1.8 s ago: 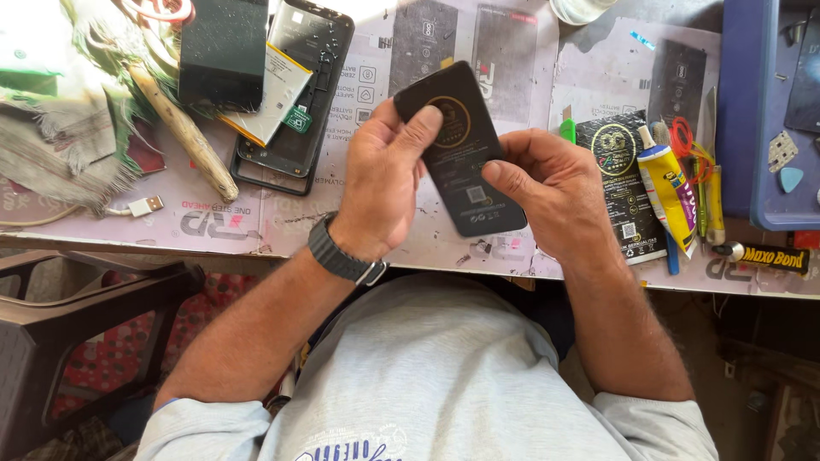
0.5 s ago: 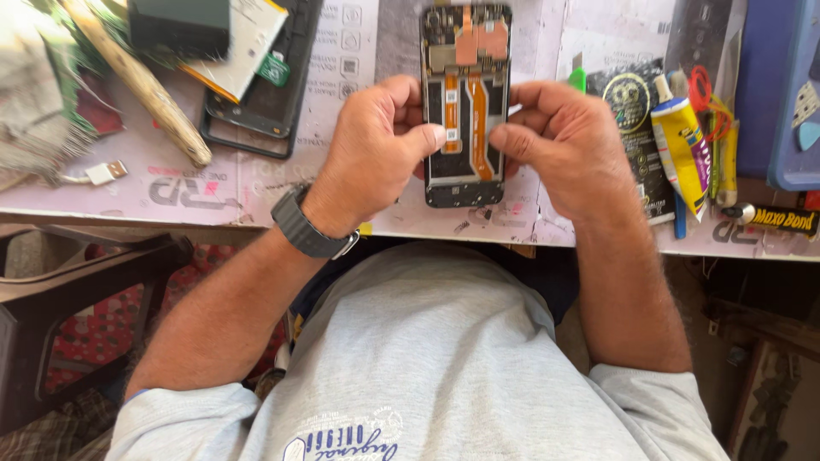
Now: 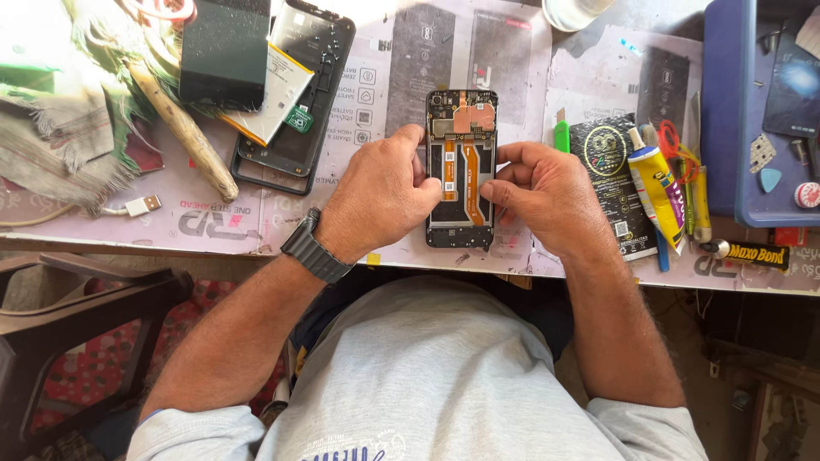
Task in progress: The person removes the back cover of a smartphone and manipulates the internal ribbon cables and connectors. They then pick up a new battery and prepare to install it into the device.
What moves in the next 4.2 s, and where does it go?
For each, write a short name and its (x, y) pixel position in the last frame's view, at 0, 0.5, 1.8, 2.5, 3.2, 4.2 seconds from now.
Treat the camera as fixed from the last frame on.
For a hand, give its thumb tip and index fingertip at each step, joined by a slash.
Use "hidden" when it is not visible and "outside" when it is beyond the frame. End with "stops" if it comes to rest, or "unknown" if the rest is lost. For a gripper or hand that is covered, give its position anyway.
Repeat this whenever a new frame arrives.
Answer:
white battery with yellow edges: (268, 95) (268, 95) (284, 73) (274, 75) (329, 73) (497, 160)
black phone display panel: (224, 51) (224, 51) (231, 7) outside (231, 13) (261, 60)
small green circuit piece: (299, 119) (299, 119) (299, 119) (299, 119) (364, 119) (550, 149)
left hand: (430, 179)/(420, 161) (433, 178)/(420, 142) (280, 88)/(211, 33) (266, 49)/(210, 6) (253, 76)/(200, 34) (482, 152)/(488, 139)
right hand: (486, 186)/(483, 163) (490, 183)/(500, 146) (281, 111)/(284, 47) (268, 70)/outside (357, 33)/(346, 29) (531, 205)/(556, 161)

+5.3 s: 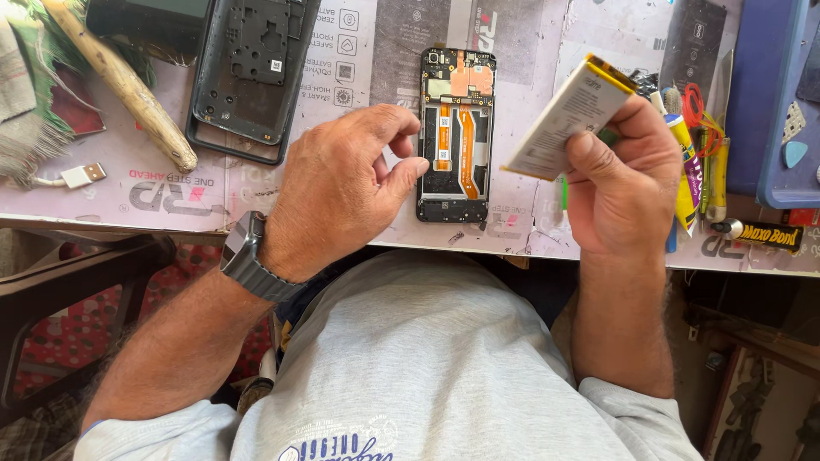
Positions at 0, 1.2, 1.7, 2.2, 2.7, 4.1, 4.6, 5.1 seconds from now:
white battery with yellow edges: (568, 119) (543, 142) (474, 130) (541, 107) (543, 118) stops
left hand: (423, 167)/(416, 135) (426, 169)/(422, 137) (431, 213)/(424, 136) (428, 234)/(432, 150) (434, 234)/(427, 146) (466, 243)/(449, 133) (477, 248)/(466, 147) (485, 246)/(464, 147)
right hand: (587, 139)/(592, 110) (570, 126)/(559, 101) (491, 128)/(516, 80) (568, 106)/(583, 60) (576, 119)/(591, 73) (578, 122)/(593, 77) (583, 122)/(601, 76) (582, 121)/(600, 75)

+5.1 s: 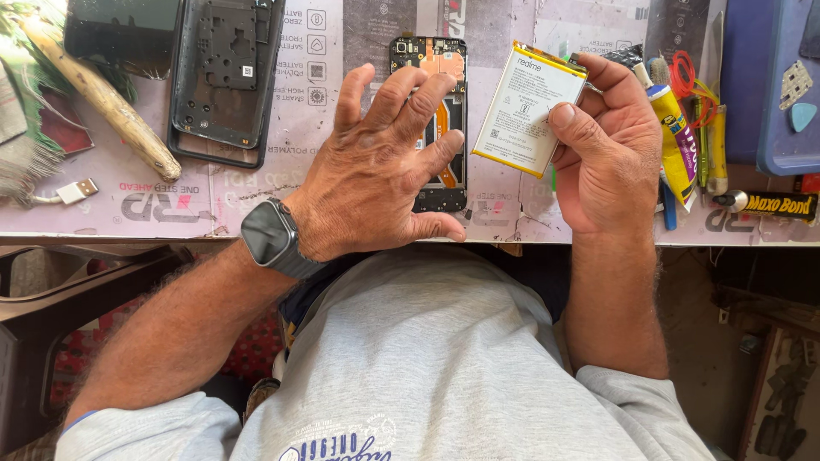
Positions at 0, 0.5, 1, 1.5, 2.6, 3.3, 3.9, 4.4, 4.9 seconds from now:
white battery with yellow edges: (528, 110) (529, 113) (529, 113) (528, 111) (560, 159) (520, 156) (545, 137) (540, 142) (461, 146)
green utility knife: (555, 179) (555, 179) (555, 179) (555, 179) (608, 93) (595, 106) stops
left hand: (470, 242)/(446, 142) (442, 232)/(397, 142) (439, 224)/(397, 138) (425, 201)/(400, 149) (436, 188)/(439, 142) (525, 278)/(538, 127) (448, 256)/(439, 148) (447, 257)/(440, 149) (408, 215)/(382, 117)
right hand: (563, 108)/(581, 59) (565, 109)/(578, 61) (563, 110)/(580, 61) (563, 108)/(580, 58) (564, 129)/(503, 119) (533, 120)/(471, 109) (571, 88)/(540, 65) (567, 91)/(533, 70) (483, 121)/(504, 84)

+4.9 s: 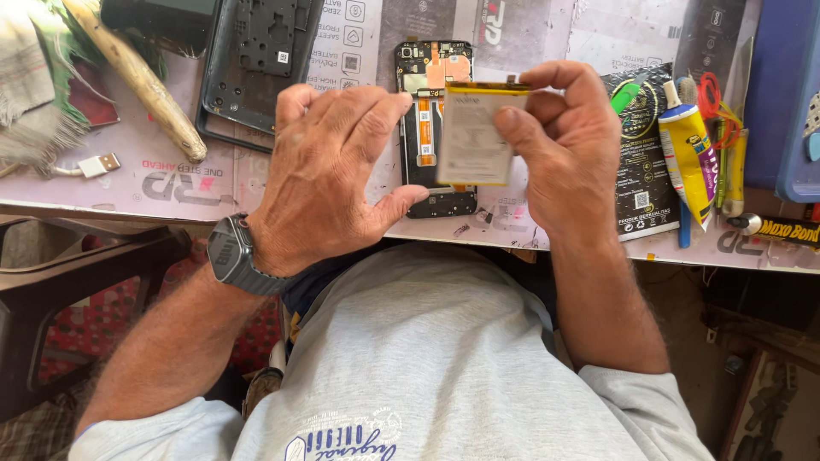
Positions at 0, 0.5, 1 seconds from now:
white battery with yellow edges: (479, 134) (447, 133) (450, 137)
left hand: (423, 200)/(406, 97) (415, 220)/(407, 119) (417, 224)/(408, 127)
right hand: (504, 109)/(527, 73) (462, 114)/(481, 76) (461, 117)/(479, 78)

